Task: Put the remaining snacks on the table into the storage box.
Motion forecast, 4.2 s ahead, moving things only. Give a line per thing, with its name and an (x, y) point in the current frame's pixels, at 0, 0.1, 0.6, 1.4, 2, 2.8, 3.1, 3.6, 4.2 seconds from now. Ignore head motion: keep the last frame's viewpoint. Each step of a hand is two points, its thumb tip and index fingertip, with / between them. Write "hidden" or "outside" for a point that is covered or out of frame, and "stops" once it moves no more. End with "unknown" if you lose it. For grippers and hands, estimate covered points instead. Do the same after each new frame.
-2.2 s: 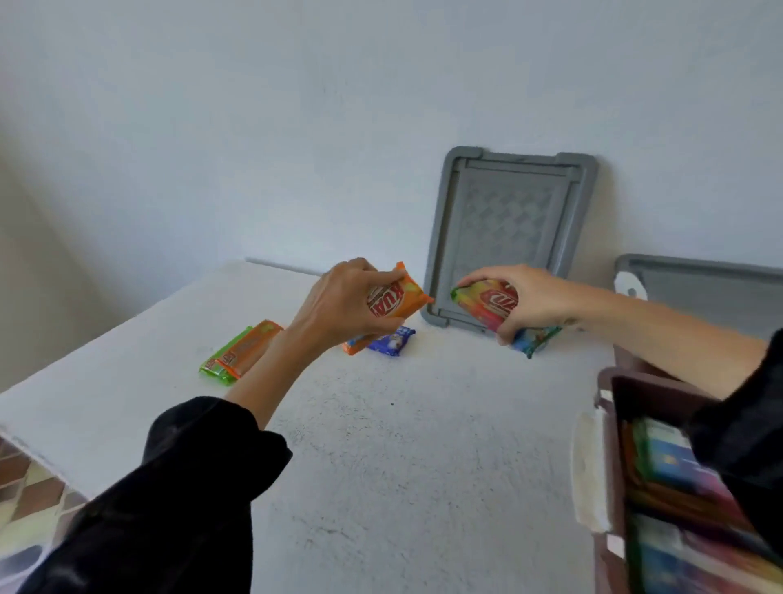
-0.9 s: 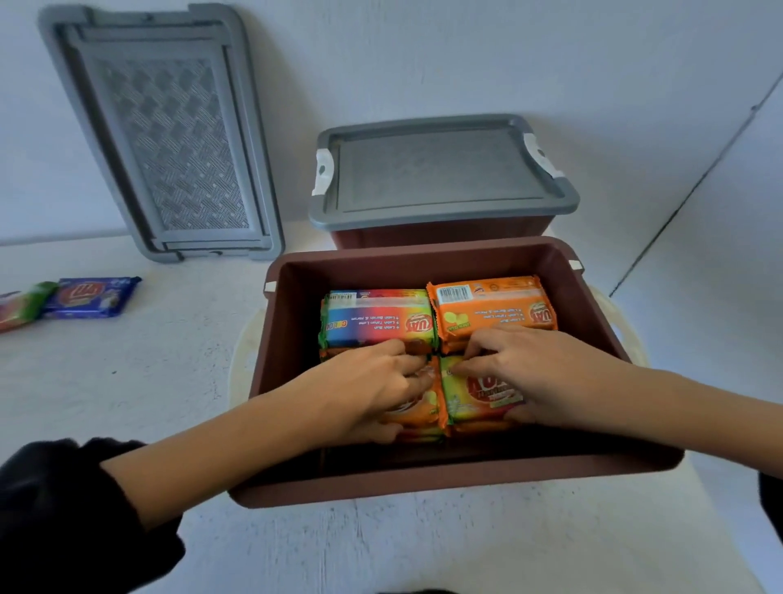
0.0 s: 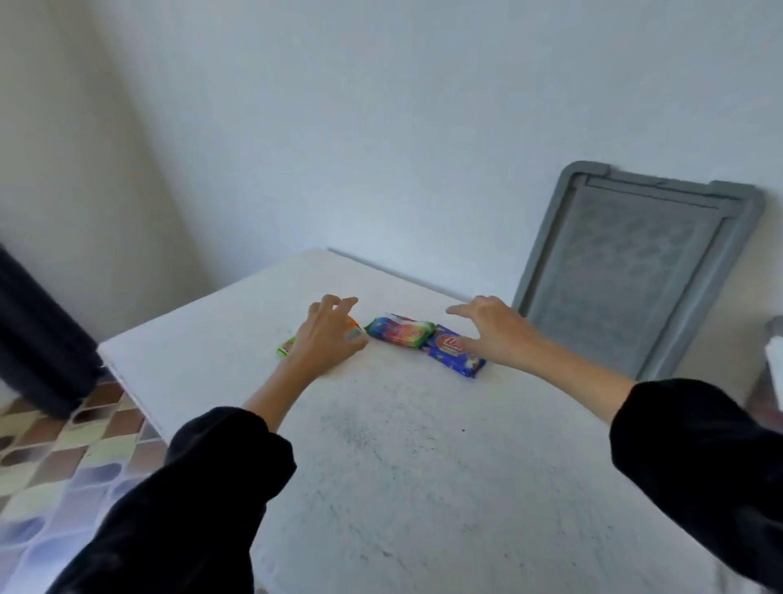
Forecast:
orange snack packet: (351, 328) (351, 328) (349, 336) outside outside outside stops
blue snack packet: (455, 350) (455, 350) (461, 365) outside outside outside hidden hidden hidden
green snack packet: (288, 348) (288, 348) (288, 348) (288, 348) (288, 348) (288, 348) (288, 348) (325, 334) (487, 306)
rainbow snack packet: (400, 331) (400, 331) (400, 331) (400, 331) (400, 331) (400, 331) (400, 331) (390, 330) (600, 341)
left hand: (367, 334)/(356, 295) (356, 343)/(339, 304) (358, 350)/(346, 328) outside outside (540, 340)/(545, 316) (349, 319)/(347, 299) (334, 341)/(325, 317) (495, 333)/(504, 287)
right hand: (456, 336)/(446, 303) (440, 346)/(435, 313) (451, 382)/(452, 338) outside outside (614, 368)/(595, 319) (433, 323)/(424, 293) (381, 339)/(380, 312) (570, 342)/(554, 291)

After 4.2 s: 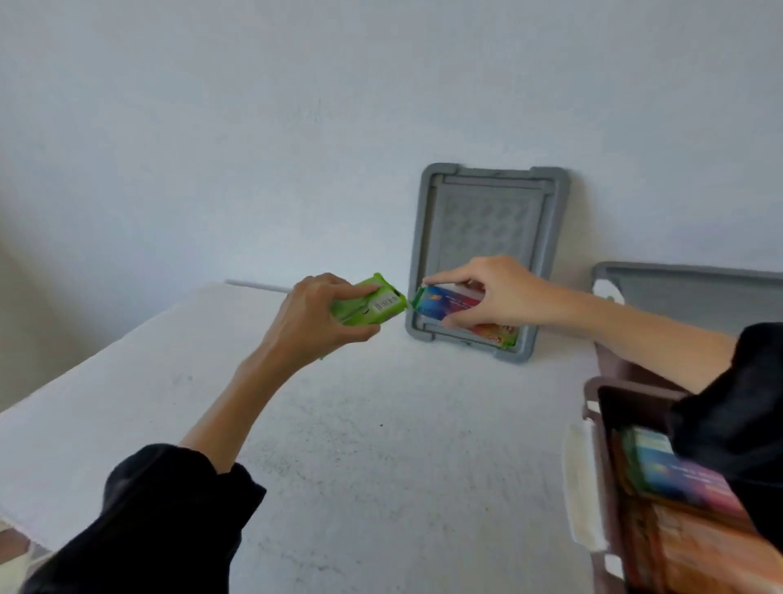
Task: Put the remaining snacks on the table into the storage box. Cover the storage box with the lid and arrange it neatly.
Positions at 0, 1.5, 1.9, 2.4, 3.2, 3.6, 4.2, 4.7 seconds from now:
green snack packet: (365, 306) outside hidden hidden hidden hidden hidden hidden
rainbow snack packet: (465, 314) outside outside outside outside hidden hidden hidden
gray patterned box lid: (486, 251) (486, 251) (486, 251) (485, 238) (774, 422) outside outside outside
left hand: (378, 328)/(378, 285) (569, 314)/(594, 280) (460, 272)/(438, 218) (460, 277)/(426, 204) (731, 463)/(638, 301) outside/(694, 409) outside/(738, 523) outside/(774, 455)
right hand: (438, 321)/(420, 279) (662, 347)/(635, 284) (514, 292)/(519, 229) (546, 268)/(535, 202) outside outside outside outside

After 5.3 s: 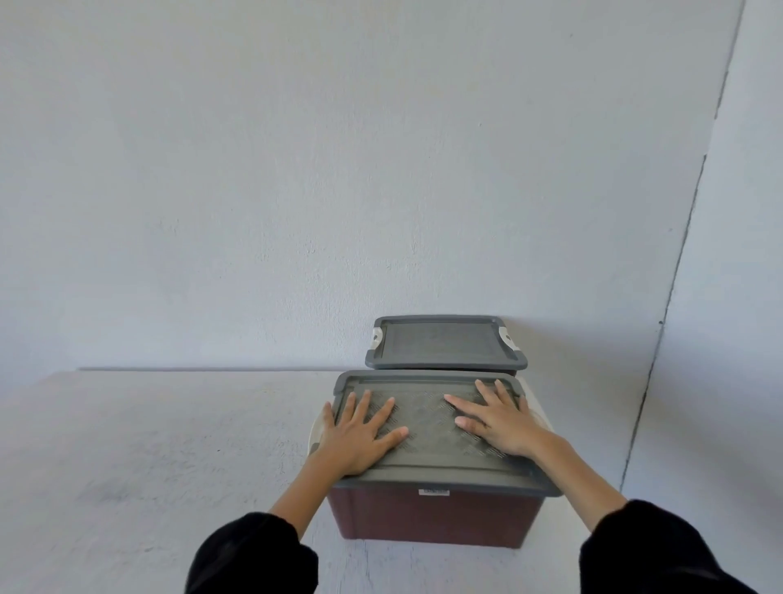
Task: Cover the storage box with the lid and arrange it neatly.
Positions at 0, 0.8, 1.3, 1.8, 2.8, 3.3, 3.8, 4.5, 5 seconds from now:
gray patterned box lid: (431, 427) (430, 427) (428, 428) (433, 426) (343, 439) (237, 438) (214, 437) (254, 376) (276, 347)
brown storage box: (433, 502) (433, 502) (433, 502) (423, 490) (313, 510) (143, 512) (75, 516) (166, 415) (215, 368)
left hand: (403, 428)/(392, 395) (370, 383)/(322, 370) (403, 400)/(374, 368) (384, 402)/(370, 368) (293, 420)/(292, 387) (199, 415)/(206, 385) (206, 443)/(220, 411) (230, 367)/(242, 358) (256, 339)/(261, 345)
right hand: (456, 418)/(447, 394) (488, 384)/(523, 364) (441, 407)/(464, 380) (471, 400)/(485, 369) (373, 420)/(405, 385) (275, 417)/(319, 386) (201, 445)/(259, 409) (276, 366)/(295, 360) (299, 338)/(313, 333)

